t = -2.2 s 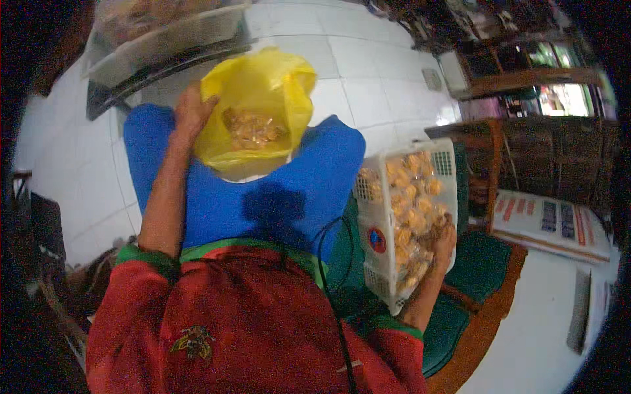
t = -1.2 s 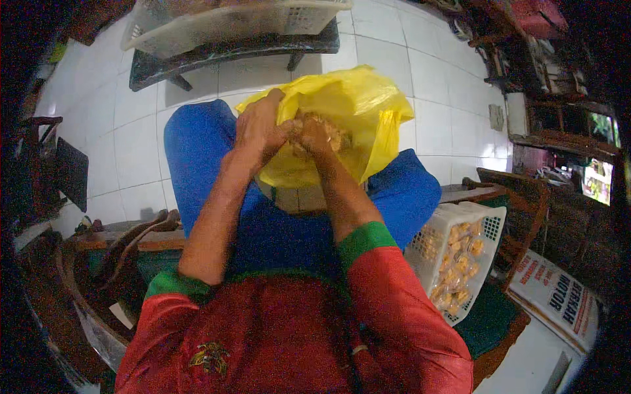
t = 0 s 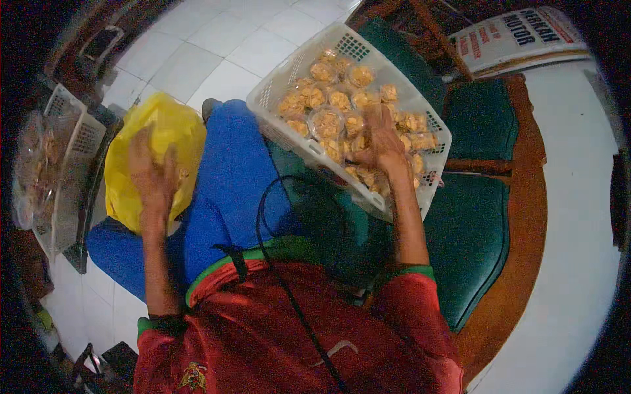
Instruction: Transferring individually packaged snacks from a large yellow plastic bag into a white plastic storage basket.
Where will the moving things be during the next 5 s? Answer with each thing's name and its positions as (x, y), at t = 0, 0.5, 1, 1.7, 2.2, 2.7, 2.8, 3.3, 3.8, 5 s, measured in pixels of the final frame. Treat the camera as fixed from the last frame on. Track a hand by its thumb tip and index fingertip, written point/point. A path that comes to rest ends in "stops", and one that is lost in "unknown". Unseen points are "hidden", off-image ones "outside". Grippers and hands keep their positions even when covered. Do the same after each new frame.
yellow plastic bag: (156, 160) (150, 159) (153, 163) (156, 173) (160, 161) (154, 167) stops
clear snack cups: hidden (371, 121) (388, 121) (159, 166) (164, 173) hidden hidden hidden hidden hidden
clear snack cups: hidden hidden hidden hidden hidden hidden (395, 171) (362, 151) (378, 117) (169, 172)
clear snack cup: hidden hidden hidden hidden hidden (357, 149) (357, 149) (336, 141) (252, 111) (164, 173)
left hand: (166, 145)/(144, 126) (157, 169)/(146, 158) (130, 177)/(120, 169) (134, 200)/(122, 202) (133, 188)/(117, 189) (127, 180)/(107, 174) (138, 164)/(116, 152) (350, 158)/(344, 146) (275, 131)/(246, 95) (188, 149)/(187, 142)
right hand: (359, 144)/(366, 109) (350, 133)/(360, 108) (371, 124)/(381, 110) (168, 183)/(157, 153) (161, 189)/(154, 182) (364, 167)/(378, 137) (374, 177)/(387, 149) (352, 159)/(357, 135) (357, 128)/(381, 85) (173, 164)/(169, 161)

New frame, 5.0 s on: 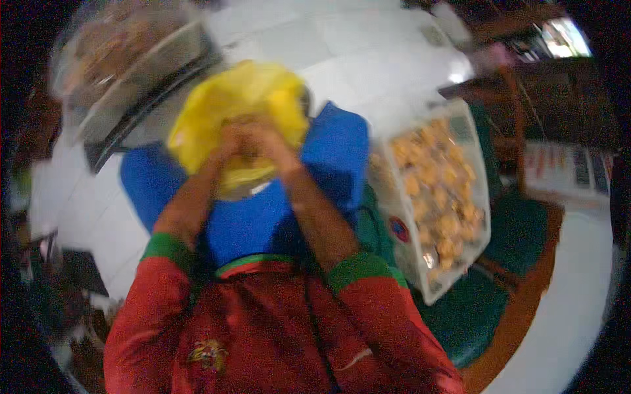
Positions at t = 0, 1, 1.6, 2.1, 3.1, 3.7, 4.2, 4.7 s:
yellow plastic bag: (240, 123) (240, 123) (240, 123) (240, 123) (240, 123) (250, 133) (250, 131) (244, 134)
clear snack cup: hidden (420, 171) (248, 138) (195, 136) hidden hidden hidden hidden
clear snack cups: hidden (446, 214) (269, 134) (213, 143) hidden hidden hidden hidden
clear snack cups: hidden hidden hidden hidden (464, 169) (451, 183) (451, 188) (447, 151)
left hand: (269, 126)/(269, 118) (420, 188)/(432, 178) (254, 114)/(263, 113) (237, 137)/(238, 128) (267, 109)/(266, 91) (225, 108)/(212, 86) (209, 141)/(193, 130) (197, 127)/(189, 125)
right hand: (259, 136)/(255, 129) (432, 224)/(450, 212) (274, 135)/(272, 116) (220, 134)/(218, 132) (444, 163)/(466, 159) (431, 190)/(446, 171) (447, 179)/(450, 173) (435, 163)/(442, 144)

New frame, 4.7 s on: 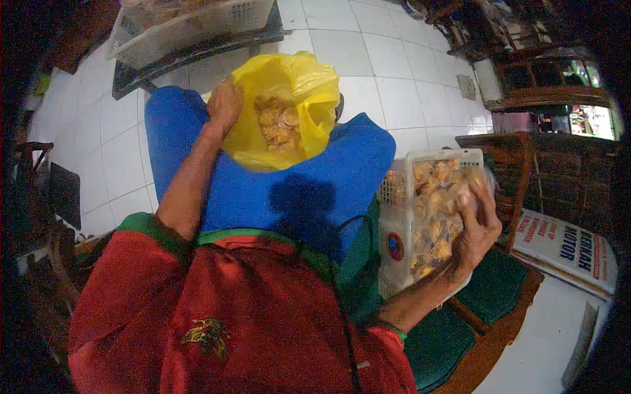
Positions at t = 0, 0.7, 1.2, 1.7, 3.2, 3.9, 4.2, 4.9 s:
clear snack cups: (471, 192) (265, 122) hidden hidden hidden hidden hidden hidden
clear snack cup: hidden hidden hidden (419, 177) (405, 166) (415, 172) (458, 163) (261, 112)
clear snack cups: hidden hidden hidden hidden (451, 254) (462, 266) (484, 255) (276, 121)
left hand: (243, 84)/(233, 79) (237, 93)/(227, 93) (267, 81)/(254, 58) (402, 197)/(421, 182) (396, 184)/(399, 173) (404, 188)/(408, 177) (456, 173)/(463, 152) (273, 112)/(269, 112)
right hand: (458, 199)/(468, 185) (261, 105)/(258, 105) (358, 150)/(376, 126) (407, 231)/(434, 218) (448, 252)/(453, 249) (465, 262)/(472, 262) (492, 267)/(499, 250) (265, 119)/(270, 109)

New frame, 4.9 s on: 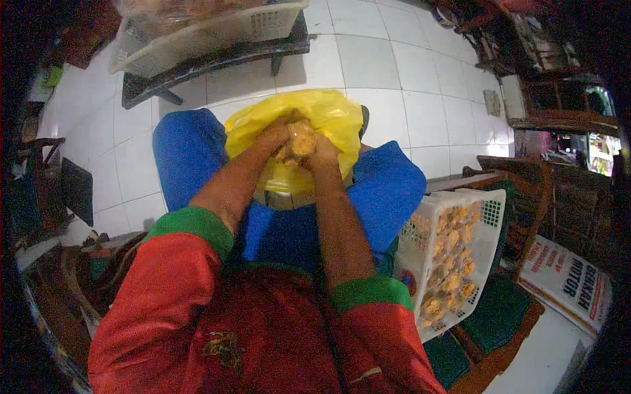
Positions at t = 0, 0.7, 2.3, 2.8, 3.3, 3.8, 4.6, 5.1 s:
clear snack cups: hidden hidden (481, 201) (491, 165) (307, 132) hidden hidden hidden
clear snack cup: hidden hidden (462, 212) (381, 123) (272, 108) (288, 117) (319, 148) (339, 202)
clear snack cup: hidden hidden hidden hidden hidden hidden (440, 203) (391, 179)
left hand: (299, 130)/(295, 127) (293, 128)/(292, 124) (460, 216)/(470, 203) (389, 146)/(387, 106) (285, 116)/(267, 97) (299, 111)/(292, 112) (322, 122)/(330, 125) (374, 184)/(380, 166)
right hand: (291, 140)/(296, 128) (319, 135)/(323, 121) (477, 199)/(490, 195) (502, 149)/(510, 135) (297, 127)/(296, 123) (324, 158)/(324, 148) (436, 195)/(441, 194) (384, 182)/(404, 172)

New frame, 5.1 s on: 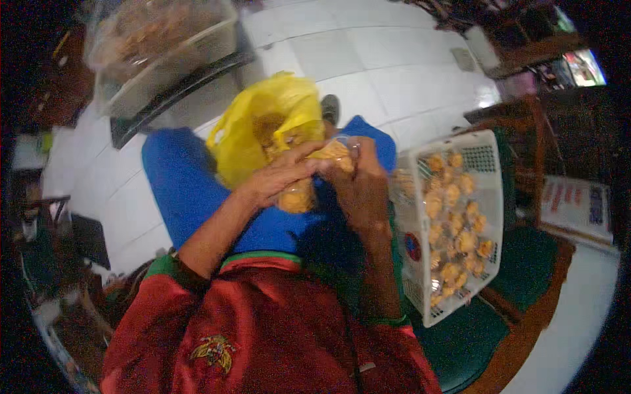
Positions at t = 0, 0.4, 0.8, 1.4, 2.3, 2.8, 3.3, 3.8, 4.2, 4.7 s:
clear snack cup: (296, 194) (261, 130) hidden hidden hidden hidden hidden hidden hidden hidden
clear snack cup: (335, 156) (269, 123) hidden hidden hidden hidden hidden hidden hidden hidden
clear snack cups: hidden hidden (436, 152) (448, 162) (500, 205) (271, 133) (276, 137) hidden hidden hidden
clear snack cup: hidden hidden (407, 180) (407, 180) (432, 153) (258, 148) (253, 133) hidden hidden hidden
clear snack cups: hidden hidden hidden hidden hidden (455, 160) (455, 160) (455, 160) (447, 151) (438, 155)
left hand: (320, 166)/(329, 148) (270, 133)/(258, 119) (245, 129)/(248, 117) (330, 144)/(333, 136) (422, 164)/(421, 137) (288, 138)/(285, 125) (265, 145)/(266, 132) (258, 135)/(251, 128) (411, 156)/(418, 145) (428, 178)/(425, 172)
right hand: (326, 160)/(349, 144) (364, 180)/(383, 156) (480, 195)/(492, 187) (428, 160)/(442, 152) (499, 196)/(491, 177) (274, 121)/(273, 113) (272, 126)/(278, 122) (392, 168)/(393, 160) (449, 149)/(450, 148) (430, 150)/(434, 149)

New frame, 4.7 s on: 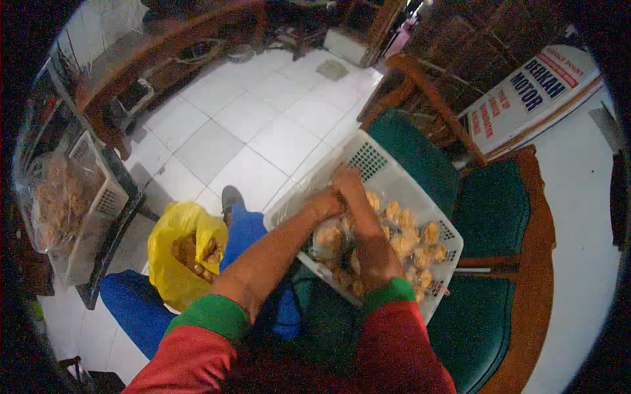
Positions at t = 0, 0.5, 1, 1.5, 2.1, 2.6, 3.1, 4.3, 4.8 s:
clear snack cups: (344, 177) (340, 172) (349, 149) (154, 186) (199, 248) hidden hidden hidden hidden
clear snack cup: hidden (325, 195) (338, 200) (163, 231) (180, 258) (181, 254) (183, 263) (176, 265) hidden
clear snack cup: hidden hidden hidden hidden hidden (292, 236) (294, 230) (180, 260) hidden
left hand: (339, 207)/(336, 202) (335, 203)/(327, 200) (351, 192)/(352, 183) (178, 237)/(178, 208) (194, 247)/(191, 238) (163, 241)/(181, 238) (165, 247)/(183, 250) (171, 246)/(178, 242) (178, 261)/(171, 252)
right hand: (332, 178)/(336, 175) (330, 172)/(337, 165) (346, 156)/(358, 130) (152, 204)/(157, 162) (202, 245)/(205, 235) (201, 268)/(199, 231) (296, 239)/(290, 224) (174, 258)/(178, 251) (186, 246)/(188, 233)

